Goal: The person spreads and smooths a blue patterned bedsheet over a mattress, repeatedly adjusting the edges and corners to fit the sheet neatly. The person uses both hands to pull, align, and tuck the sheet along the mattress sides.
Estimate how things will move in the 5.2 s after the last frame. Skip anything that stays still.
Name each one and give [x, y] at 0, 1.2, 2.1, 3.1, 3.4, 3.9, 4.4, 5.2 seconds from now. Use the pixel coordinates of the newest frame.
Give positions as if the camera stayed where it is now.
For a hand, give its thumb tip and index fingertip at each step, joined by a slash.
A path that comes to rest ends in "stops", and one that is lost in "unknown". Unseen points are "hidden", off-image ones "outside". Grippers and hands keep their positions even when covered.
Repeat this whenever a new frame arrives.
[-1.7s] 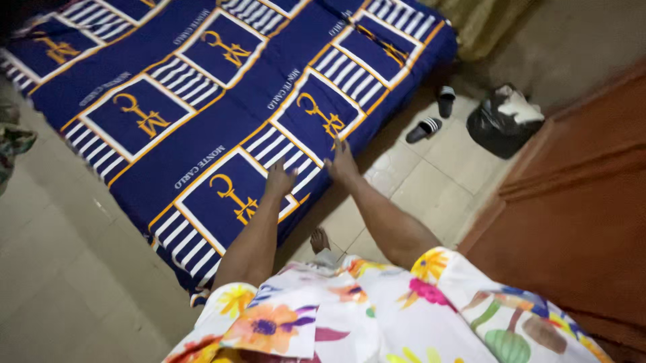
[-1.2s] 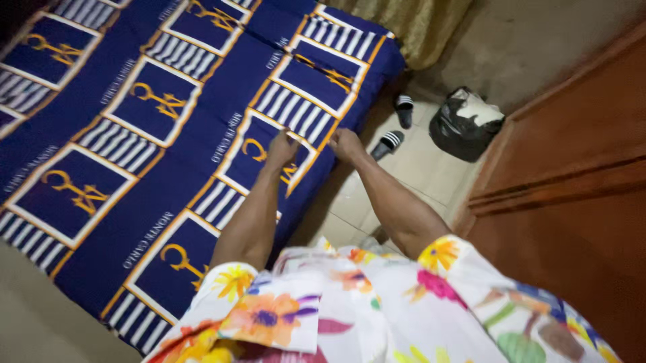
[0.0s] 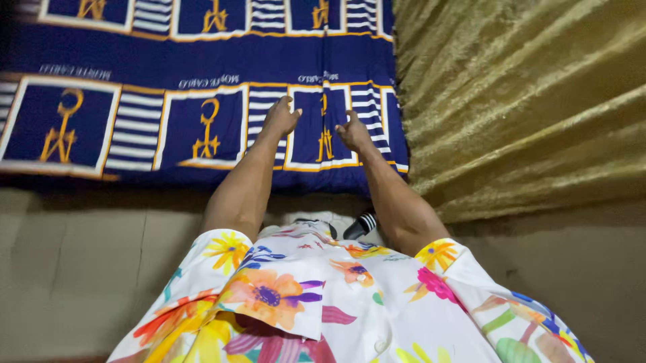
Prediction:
blue patterned bedsheet: [207, 86] [255, 118] [285, 163] [288, 154] [292, 157] [287, 162] [282, 169] [278, 162]
left hand: [299, 111]/[287, 98] [342, 145]/[335, 130] [349, 182]/[346, 178] [349, 192]/[344, 185] [354, 185]/[353, 179] [348, 183]/[343, 179] [329, 182]/[325, 173] [312, 188]/[308, 184]
right hand: [337, 126]/[348, 112] [386, 153]/[409, 137] [362, 179]/[365, 176] [401, 176]/[405, 172] [406, 179]/[412, 175] [392, 177]/[398, 168] [369, 171]/[372, 165] [340, 188]/[344, 187]

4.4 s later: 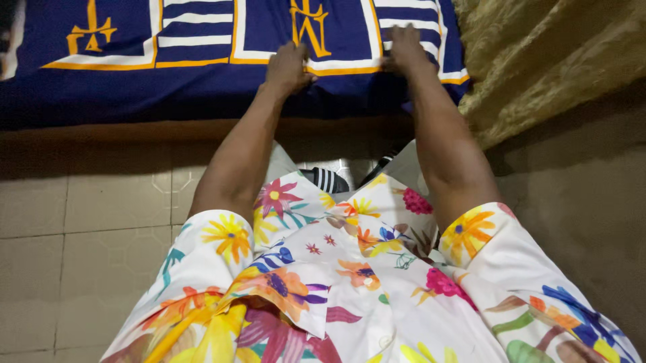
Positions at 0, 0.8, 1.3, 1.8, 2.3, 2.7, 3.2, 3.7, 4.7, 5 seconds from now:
blue patterned bedsheet: [222, 61] [221, 58] [227, 71] [226, 58] [208, 32] [222, 43] [227, 52] [233, 45] [229, 35] [239, 41]
left hand: [312, 79]/[303, 60] [290, 105]/[285, 103] [311, 114]/[310, 113] [321, 113]/[320, 92] [321, 101]/[317, 97] [317, 99]/[315, 97] [320, 106]/[319, 101] [323, 112]/[313, 106] [357, 109]/[353, 86] [364, 112]/[358, 91]
right hand: [385, 56]/[390, 46] [338, 102]/[346, 102] [331, 108]/[339, 104] [342, 107]/[337, 91] [327, 110]/[327, 103] [341, 104]/[340, 95] [342, 112]/[339, 98] [355, 105]/[360, 93] [388, 106]/[395, 89] [404, 101]/[409, 88]

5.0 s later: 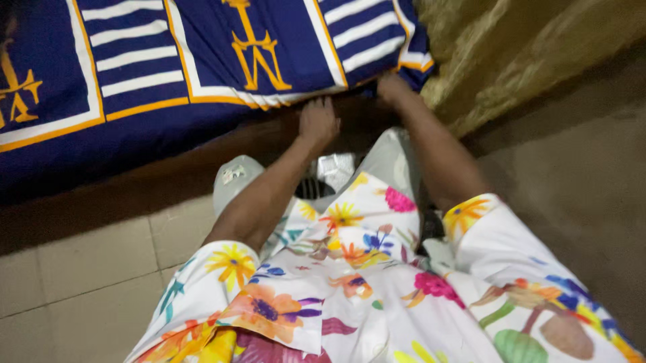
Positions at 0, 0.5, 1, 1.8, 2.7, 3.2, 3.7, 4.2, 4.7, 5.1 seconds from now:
blue patterned bedsheet: [192, 73] [193, 59] [205, 56] [208, 48] [198, 40] [200, 43] [199, 19] [195, 27] outside outside
left hand: [339, 123]/[329, 103] [375, 107]/[377, 84] [387, 93]/[379, 94] [382, 104]/[377, 95] [388, 109]/[389, 89] [398, 21]/[398, 16] [390, 13]/[388, 8] outside outside outside
right hand: [376, 101]/[378, 86] [391, 98]/[390, 78] [390, 94]/[384, 79] [397, 33]/[393, 56] [399, 10]/[391, 37] [388, 30]/[380, 45] outside/[389, 8] outside/[378, 27] outside outside/[378, 3]

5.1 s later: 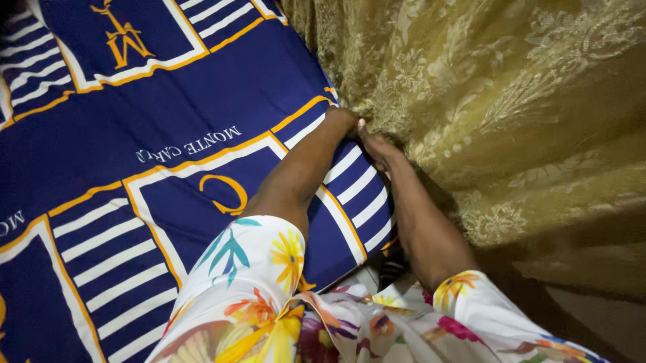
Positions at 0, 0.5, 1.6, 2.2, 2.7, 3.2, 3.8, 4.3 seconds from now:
blue patterned bedsheet: [167, 166] [176, 162] [165, 158] [168, 162] [165, 155] [150, 138] [151, 145] [138, 147]
left hand: [355, 137]/[357, 131] [351, 144]/[354, 137] [324, 106]/[323, 101] [326, 110]/[322, 106] [308, 72]/[301, 55] [289, 59]/[272, 33] [294, 63]/[277, 37] [290, 64]/[276, 40]
right hand: [361, 122]/[359, 150] [354, 138]/[351, 152] [326, 102]/[327, 99] [329, 118]/[325, 124] [328, 104]/[326, 123] [294, 70]/[301, 68] [293, 60]/[291, 68] [291, 68]/[294, 65]

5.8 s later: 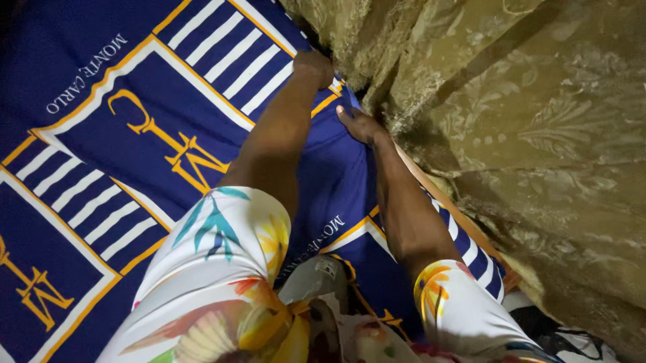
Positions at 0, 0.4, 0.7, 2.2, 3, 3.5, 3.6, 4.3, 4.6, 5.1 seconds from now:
blue patterned bedsheet: [172, 161] [174, 149] [170, 149] [143, 141] [235, 263] [227, 257] [230, 243] [189, 235] [202, 227] [183, 218]
left hand: [326, 76]/[323, 73] [322, 86]/[317, 85] [323, 85]/[317, 82] [291, 67]/[288, 60] [349, 143]/[341, 130] [355, 152]/[346, 139] [355, 149]/[348, 135] [304, 135]/[291, 110] stops
right hand: [338, 109]/[350, 109] [341, 93]/[339, 84] [329, 94]/[328, 89] [299, 77]/[300, 83] [384, 198]/[382, 196] [360, 158]/[353, 155] [361, 160]/[355, 153] [335, 148]/[340, 126] [305, 139]/[307, 112] [306, 140]/[308, 116]

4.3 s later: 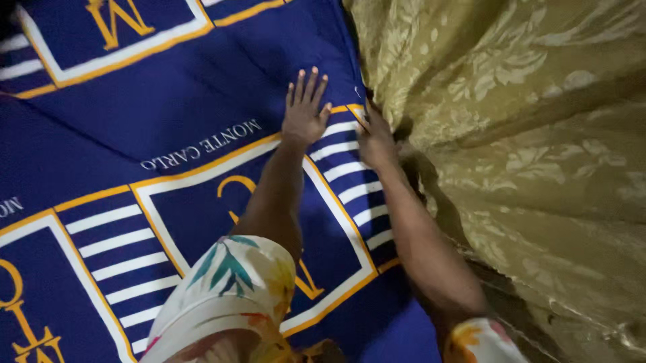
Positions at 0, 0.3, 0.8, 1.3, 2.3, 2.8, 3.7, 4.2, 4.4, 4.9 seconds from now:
blue patterned bedsheet: [187, 171] [202, 167] [186, 152] [160, 87] [191, 81] [164, 68] [149, 74] [151, 61] [160, 64] [146, 36]
left hand: [329, 105]/[324, 76] [327, 103]/[322, 75] [327, 107]/[322, 81] [328, 105]/[323, 77] [339, 65]/[333, 62] [337, 71]/[333, 65] [326, 30]/[323, 19] [314, 16]/[311, 17] [310, 27]/[306, 26] [302, 2]/outside
right hand: [358, 128]/[369, 108] [329, 110]/[339, 83] [331, 113]/[340, 88] [330, 110]/[339, 85] [349, 95]/[352, 85] [339, 81]/[339, 81] [319, 50]/[329, 55] [309, 30]/[316, 23] [312, 31]/[314, 24] [296, 27]/[302, 27]

